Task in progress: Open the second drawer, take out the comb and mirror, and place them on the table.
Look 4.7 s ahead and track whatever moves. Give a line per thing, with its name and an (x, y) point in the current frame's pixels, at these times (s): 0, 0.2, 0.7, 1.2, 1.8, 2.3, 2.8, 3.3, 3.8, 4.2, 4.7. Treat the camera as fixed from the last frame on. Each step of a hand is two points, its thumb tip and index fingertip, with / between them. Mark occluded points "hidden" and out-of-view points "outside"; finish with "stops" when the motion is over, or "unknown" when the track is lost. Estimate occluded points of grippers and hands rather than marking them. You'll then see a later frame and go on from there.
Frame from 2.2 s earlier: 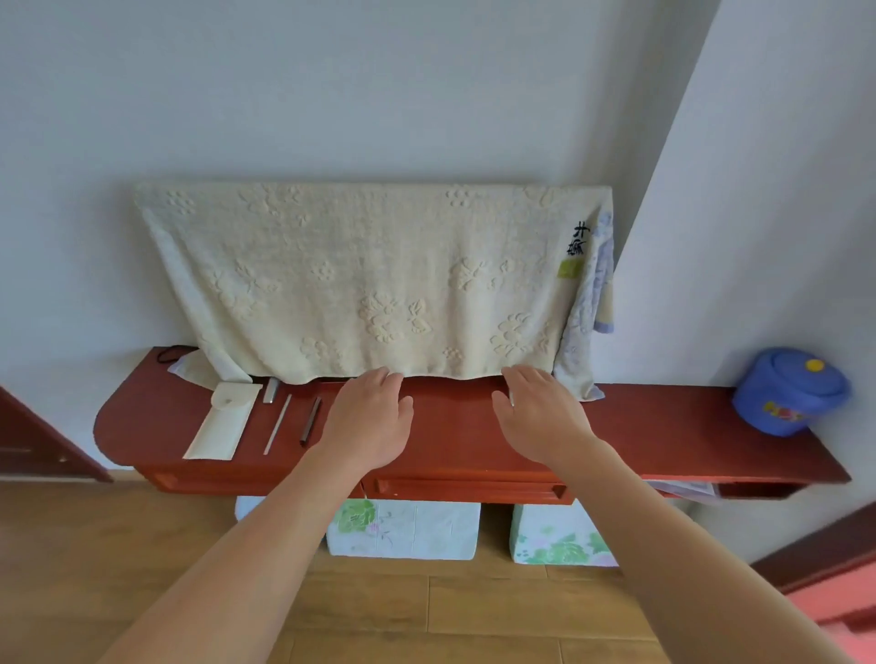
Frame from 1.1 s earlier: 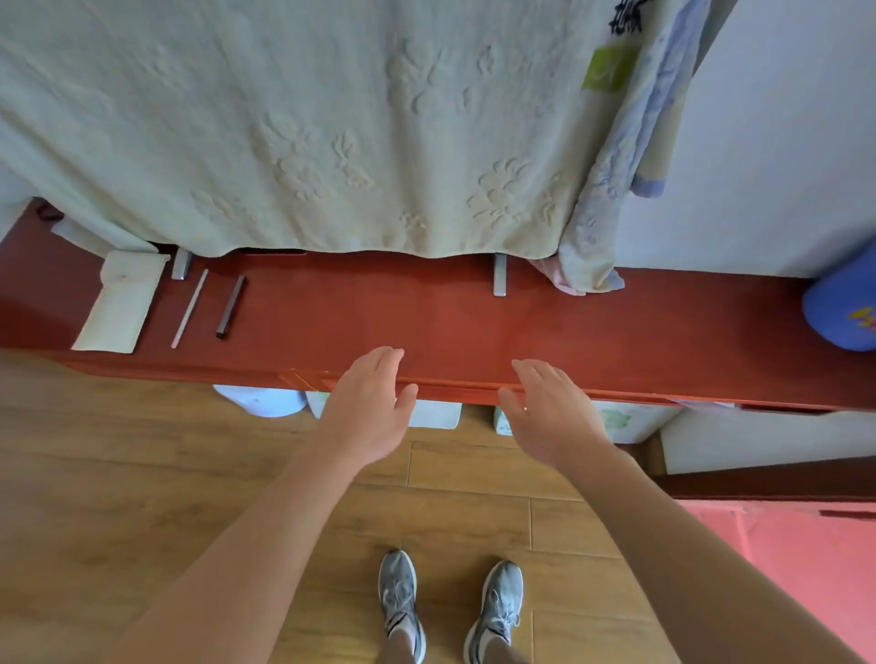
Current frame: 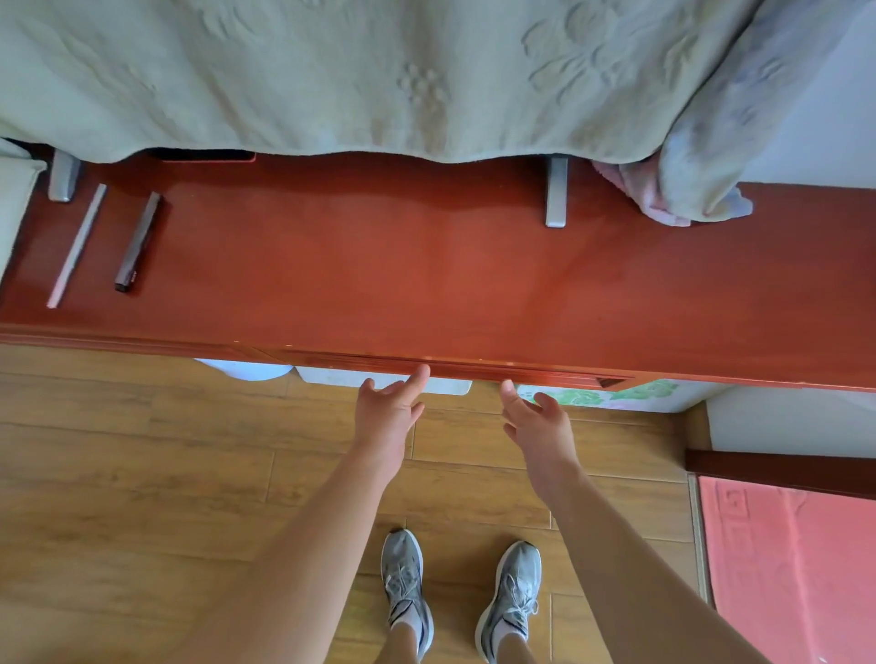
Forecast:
red-fronted wooden drawer: (458, 371) (456, 371) (462, 373) (457, 401) (450, 532) (449, 563) (442, 586) stops
left hand: (431, 363)/(375, 378) (425, 367)/(374, 370) (429, 373)/(395, 357) (420, 420)/(387, 402) (405, 560)/(367, 534) (401, 590)/(354, 557) (400, 619)/(338, 575) outside/(343, 638) (403, 617)/(337, 507) (404, 479)/(356, 415) (418, 447)/(390, 416)
right hand: (499, 375)/(514, 393) (504, 376)/(519, 385) (509, 373)/(531, 384) (510, 420)/(532, 422) (508, 565)/(535, 551) (506, 593)/(544, 574) (521, 638)/(568, 603) outside (499, 630)/(561, 547) (479, 493)/(533, 454) (489, 477)/(534, 450)

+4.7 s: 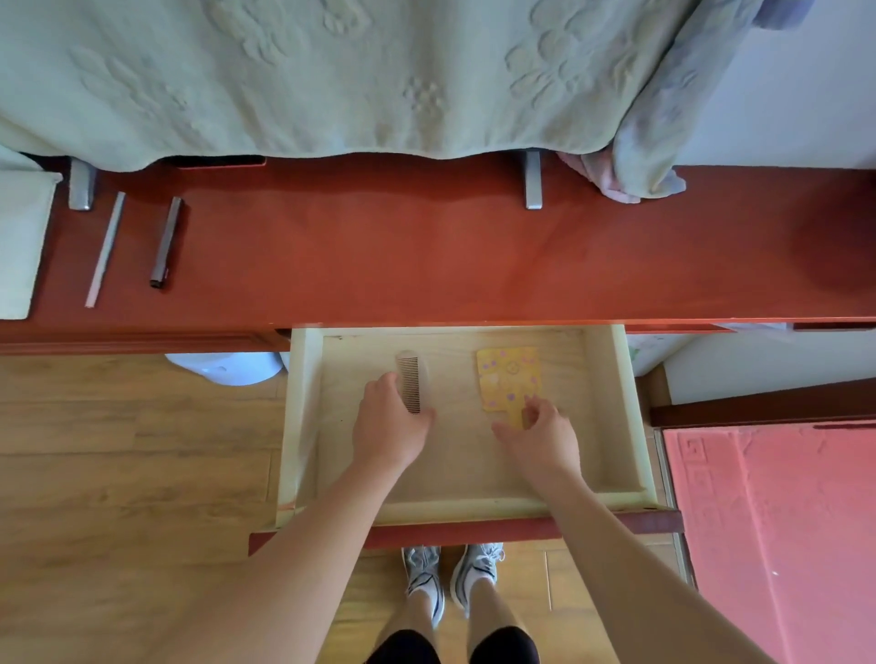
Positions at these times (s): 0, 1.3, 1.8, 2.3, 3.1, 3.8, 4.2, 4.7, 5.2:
cream comb: (412, 382) (421, 400) (423, 404) (414, 405) (389, 325) (405, 230) (410, 228) stops
yellow hand mirror: (511, 385) (494, 384) (494, 383) (493, 378) (504, 301) (493, 213) stops
left hand: (433, 405)/(404, 382) (432, 416)/(404, 384) (428, 423)/(401, 389) (426, 428)/(394, 387) (402, 364)/(369, 311) (421, 248)/(385, 216) (428, 242)/(393, 217) (433, 241)/(400, 219) (436, 240)/(399, 215)
right hand: (497, 422)/(530, 399) (503, 415)/(524, 406) (505, 413)/(516, 414) (506, 416)/(517, 427) (523, 358)/(547, 379) (503, 246)/(514, 263) (497, 239)/(508, 253) (485, 245)/(499, 258) (479, 249)/(496, 259)

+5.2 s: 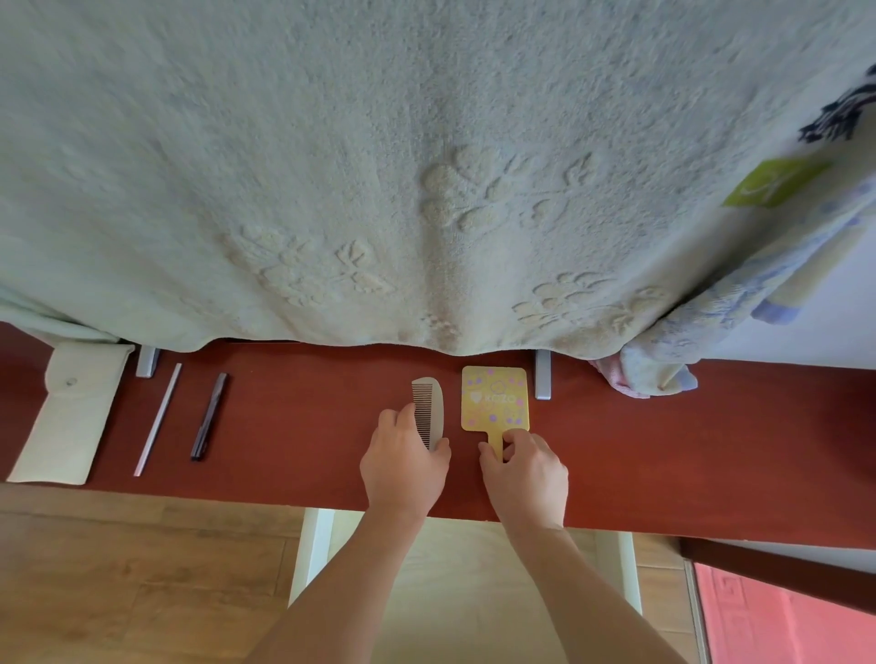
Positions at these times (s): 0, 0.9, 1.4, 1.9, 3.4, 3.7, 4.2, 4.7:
red-fronted wooden drawer: (463, 637) (463, 637) (463, 637) (463, 637) (462, 637) (463, 609) (464, 549) (463, 545)
left hand: (445, 433)/(414, 402) (446, 433)/(402, 392) (425, 502)/(385, 445) outside/(384, 637) outside outside (384, 598)/(377, 548) (390, 574)/(369, 483)
right hand: (485, 443)/(502, 453) (489, 444)/(508, 443) (489, 512)/(532, 458) outside/(540, 645) outside outside (527, 609)/(539, 572) (522, 583)/(562, 496)

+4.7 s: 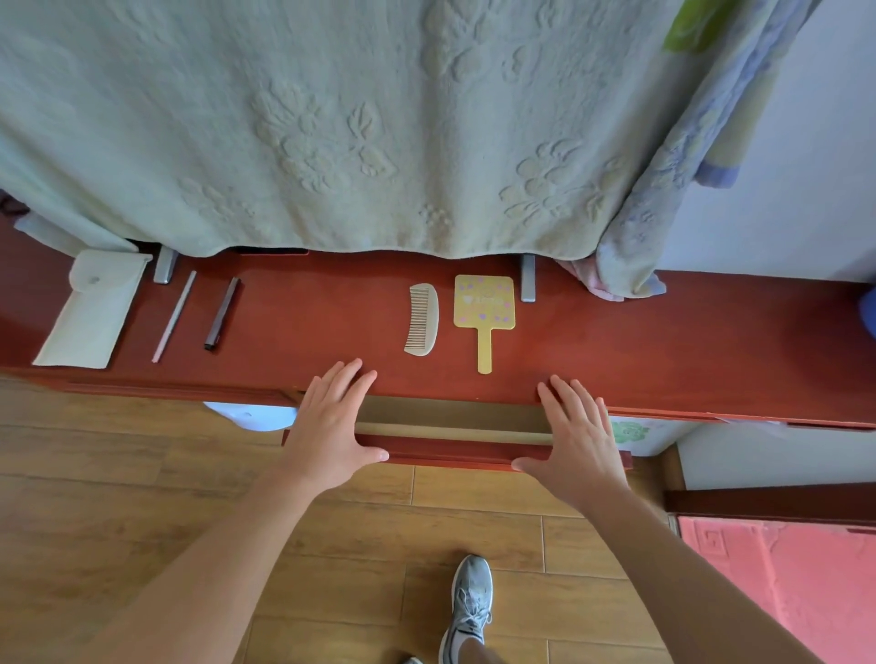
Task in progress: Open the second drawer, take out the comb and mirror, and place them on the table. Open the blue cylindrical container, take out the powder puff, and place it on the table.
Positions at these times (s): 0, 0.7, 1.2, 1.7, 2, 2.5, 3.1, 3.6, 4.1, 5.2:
red-fronted wooden drawer: (456, 446) (453, 413) (455, 410) (453, 410) (457, 411) (457, 411) (457, 411) (457, 411) (457, 411) hidden
left hand: (389, 449)/(371, 368) (387, 400)/(368, 378) (386, 392)/(367, 379) (384, 400)/(366, 382) (386, 407)/(368, 384) (399, 398)/(363, 339) (299, 295)/(294, 248) (400, 249)/(399, 220) outside outside
right hand: (510, 451)/(546, 376) (518, 410)/(544, 389) (519, 403)/(546, 386) (520, 404)/(545, 388) (520, 413)/(543, 392) (511, 401)/(530, 352) (455, 320)/(481, 300) (666, 364)/(682, 352) outside outside

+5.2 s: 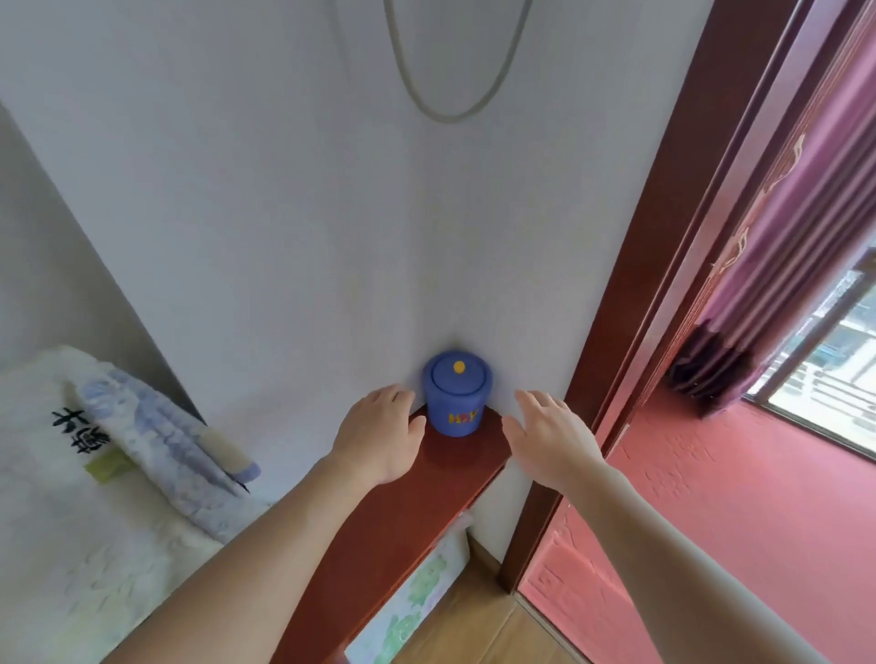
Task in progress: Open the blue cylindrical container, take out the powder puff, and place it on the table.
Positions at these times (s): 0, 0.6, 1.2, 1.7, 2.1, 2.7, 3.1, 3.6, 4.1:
blue lid with yellow knob: (458, 371) (458, 371) (463, 370) (463, 372) (462, 367) (440, 367) (417, 403) (415, 435) (418, 436)
left hand: (418, 411)/(409, 392) (450, 365)/(443, 353) (466, 364)/(460, 351) (457, 366)/(457, 371) (456, 363)/(455, 370) (436, 364)/(437, 357) (415, 403)/(414, 397) (408, 433)/(411, 434) (410, 436)/(414, 440)
right hand: (510, 412)/(517, 402) (498, 376)/(504, 366) (467, 387)/(487, 365) (465, 394)/(489, 368) (464, 396)/(485, 371) (463, 396)/(480, 378) (463, 399)/(483, 376) stops

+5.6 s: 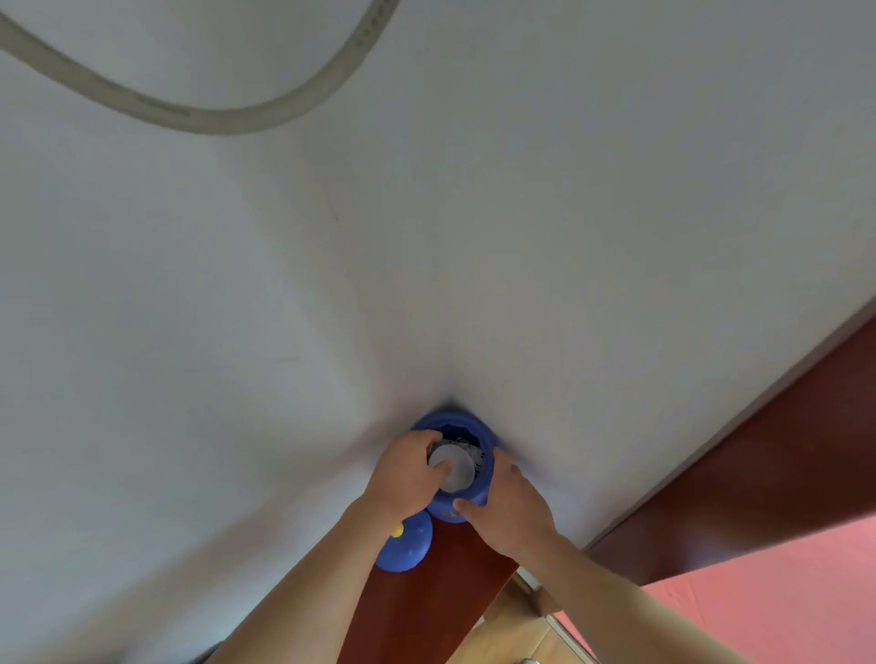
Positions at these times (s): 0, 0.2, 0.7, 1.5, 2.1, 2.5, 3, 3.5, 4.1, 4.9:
round white powder puff: (453, 465) (453, 465) (460, 468) (463, 464) (457, 465) (431, 454) (386, 509) (341, 584) (342, 591) (347, 589)
left hand: (444, 461)/(446, 451) (452, 459)/(449, 456) (456, 455)/(453, 456) (452, 465)/(458, 465) (444, 458)/(450, 460) (416, 451)/(423, 430) (365, 514)/(367, 492) (320, 597)/(319, 577) (327, 602)/(332, 593) (327, 615)/(334, 601)

